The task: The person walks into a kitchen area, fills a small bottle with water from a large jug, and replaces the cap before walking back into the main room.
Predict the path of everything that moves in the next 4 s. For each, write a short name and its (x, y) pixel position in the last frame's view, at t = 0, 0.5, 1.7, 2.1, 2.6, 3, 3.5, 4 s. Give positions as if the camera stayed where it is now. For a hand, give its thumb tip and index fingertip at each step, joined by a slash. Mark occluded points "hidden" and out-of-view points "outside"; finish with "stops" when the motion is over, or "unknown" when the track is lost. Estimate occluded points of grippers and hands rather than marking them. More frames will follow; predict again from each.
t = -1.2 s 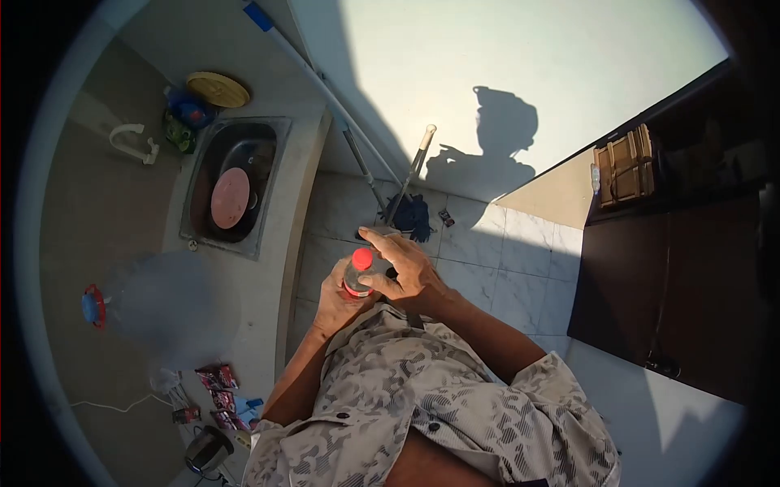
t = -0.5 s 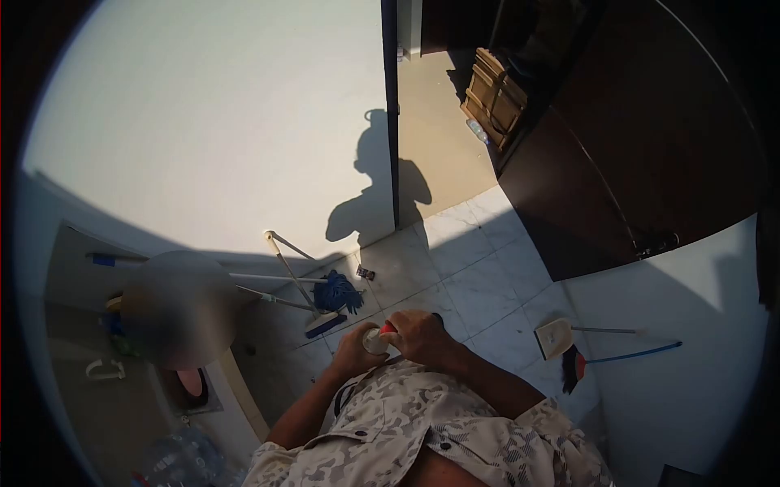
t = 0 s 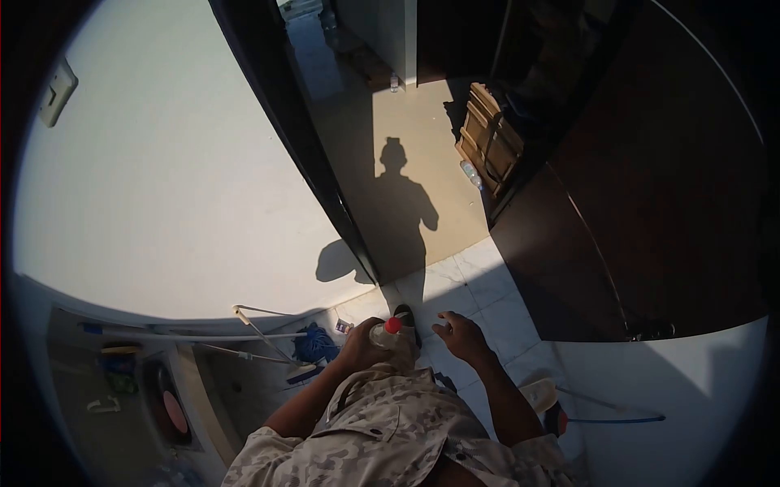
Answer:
small clear bottle with red cap: (388, 337) (416, 207) (330, 60) (318, 38) (284, 31) (270, 26) (243, 27) (222, 33)
left hand: (393, 353)/(386, 326) (429, 220)/(416, 199) (341, 57)/(329, 61) (324, 36)/(316, 38) (289, 28)/(283, 32) (272, 25)/(269, 28) (247, 27)/(244, 31) (225, 35)/(224, 36)
right hand: (434, 329)/(442, 316) (495, 301)/(499, 313) (429, 110)/(435, 116) (369, 45)/(373, 48) (315, 33)/(317, 35) (284, 17)/(285, 19) (243, 22)/(242, 25) (222, 29)/(222, 31)

